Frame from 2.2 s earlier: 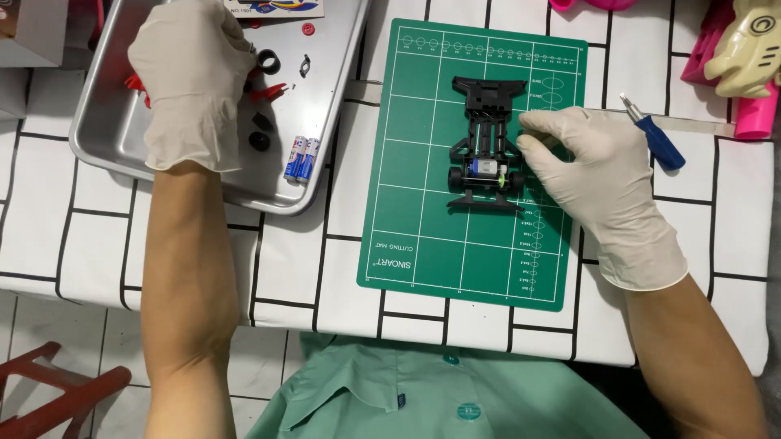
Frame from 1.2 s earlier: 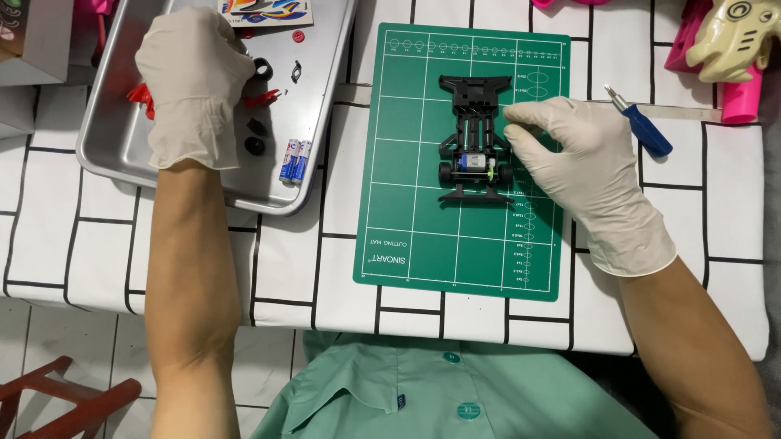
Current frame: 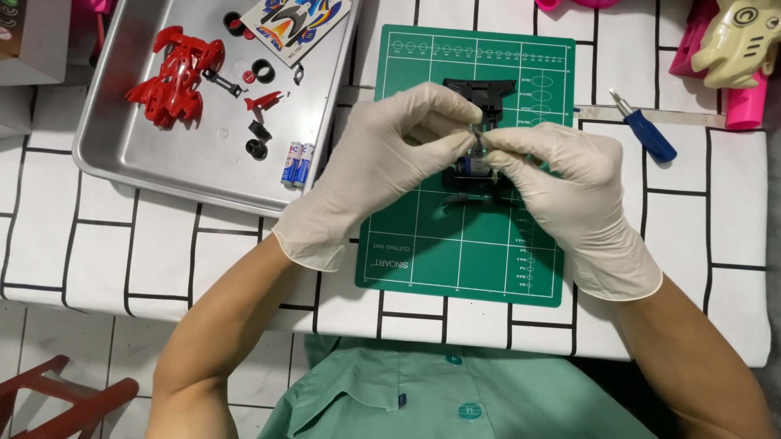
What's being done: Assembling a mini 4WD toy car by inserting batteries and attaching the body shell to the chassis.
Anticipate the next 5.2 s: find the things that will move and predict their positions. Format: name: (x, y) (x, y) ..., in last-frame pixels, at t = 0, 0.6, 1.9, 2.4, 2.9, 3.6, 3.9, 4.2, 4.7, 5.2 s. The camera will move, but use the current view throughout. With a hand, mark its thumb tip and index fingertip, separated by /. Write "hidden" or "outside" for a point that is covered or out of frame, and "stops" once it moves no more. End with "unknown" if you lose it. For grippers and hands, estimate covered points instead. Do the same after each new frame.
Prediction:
thin metal axle: (478, 139) (511, 115) (480, 152) (480, 154) (479, 154) (491, 159) (486, 157) (485, 153) (484, 154) hidden
black wheel hub: (260, 130) (260, 130) (451, 147) (458, 148) (460, 149) (468, 158) (465, 154) (466, 153) (463, 156) (468, 166)
left hand: (475, 145)/(475, 122) (240, 87)/(250, 106) (456, 169)/(464, 128) (463, 169)/(472, 129) (465, 169)/(474, 130) (478, 178)/(482, 144) (477, 178)/(480, 135) (470, 173)/(477, 137) (468, 176)/(476, 137) (471, 177)/(482, 150)
right hand: (485, 152)/(491, 138) (520, 126)/(516, 114) (494, 157)/(492, 150) (499, 162)/(492, 154) (498, 164)/(493, 155) (502, 165)/(493, 173) (500, 167)/(496, 162) (515, 147)/(501, 149) (497, 164)/(495, 165) (492, 170)/(488, 176)

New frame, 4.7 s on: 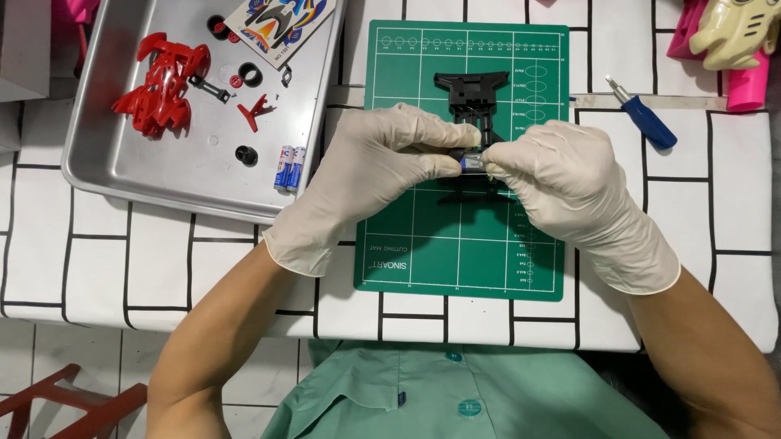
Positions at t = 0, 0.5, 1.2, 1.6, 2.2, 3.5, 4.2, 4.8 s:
right hand: (491, 160)/(489, 161) (487, 166)/(482, 172) (520, 142)/(498, 154) (497, 151)/(494, 162) (483, 166)/(485, 172) (491, 150)/(492, 140) (486, 148)/(490, 142) (487, 152)/(486, 159)

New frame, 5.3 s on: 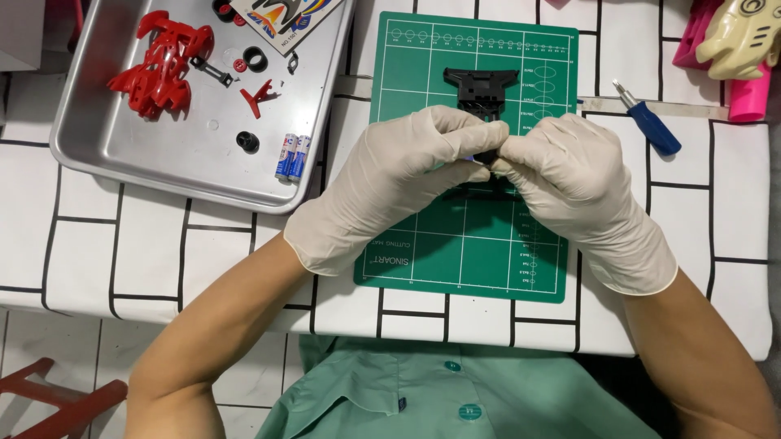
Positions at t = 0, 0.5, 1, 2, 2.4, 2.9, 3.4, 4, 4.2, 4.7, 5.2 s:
black wheel hub: (486, 156) (498, 140) (503, 134) (488, 154) (486, 156) (481, 160) (483, 165) (483, 160) (482, 157) (484, 164) (482, 165)
black rubber tire: (255, 59) (255, 59) (253, 23) (479, 145) (482, 153) (478, 158) (480, 163) (481, 158) (480, 155) (482, 162) (479, 164)
left hand: (477, 167)/(508, 135) (260, 50)/(245, 21) (259, 28)/outside (475, 165)/(480, 126) (476, 172)/(482, 133) (474, 178)/(473, 142) (474, 182)/(479, 141) (475, 178)/(479, 136) (475, 171)/(478, 128) (476, 180)/(481, 140) (476, 181)/(481, 142)
right hand: (498, 155)/(503, 149) (509, 135)/(513, 140) (511, 132)/(515, 132) (498, 151)/(498, 146) (494, 159)/(497, 149) (489, 165)/(489, 159) (493, 170)/(493, 167) (491, 166)/(489, 160) (491, 162)/(492, 156) (494, 166)/(494, 160) (493, 163)/(495, 165)

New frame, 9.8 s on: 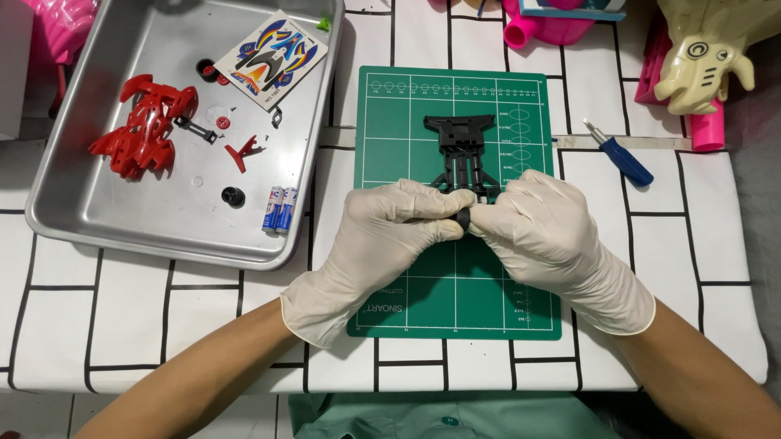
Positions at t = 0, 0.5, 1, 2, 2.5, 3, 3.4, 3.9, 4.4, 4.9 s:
black toy car chassis: (463, 173) (463, 173) (463, 173) (466, 181) (466, 180) (466, 180) (467, 184) (469, 187) stops
thin metal axle: hidden hidden (493, 177) (509, 128) (502, 140) (497, 142) (498, 143) (501, 147) (500, 150) (498, 153)
black wheel hub: (464, 218) (469, 216) (450, 182) hidden hidden hidden hidden hidden hidden hidden
black rubber tire: (463, 218) (467, 216) (448, 182) hidden hidden hidden hidden hidden hidden hidden
left hand: (464, 232)/(461, 195) (468, 235)/(468, 196) (450, 202)/(453, 164) (446, 190)/(442, 150) (445, 172)/(418, 100) (453, 187)/(432, 108) (454, 187)/(434, 108) (454, 191)/(439, 112) (457, 195)/(443, 115) (456, 196)/(446, 117)
right hand: (476, 207)/(478, 217) (481, 206)/(480, 213) (485, 183)/(502, 130) (535, 132)/(531, 121) (531, 137)/(521, 139) (525, 142)/(513, 140) (526, 143)/(515, 141) (527, 149)/(517, 144) (523, 155)/(511, 149) (510, 157)/(501, 148)

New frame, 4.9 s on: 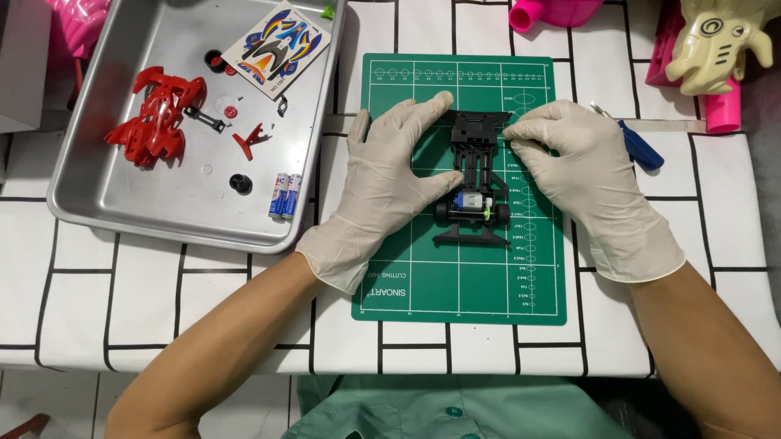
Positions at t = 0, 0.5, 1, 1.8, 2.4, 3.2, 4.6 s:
left hand: (458, 181)/(447, 101) (459, 183)/(446, 101) (460, 182)/(447, 100) (459, 183)/(446, 97) (462, 186)/(448, 95) (462, 190)/(453, 93) (454, 157)/(444, 91)

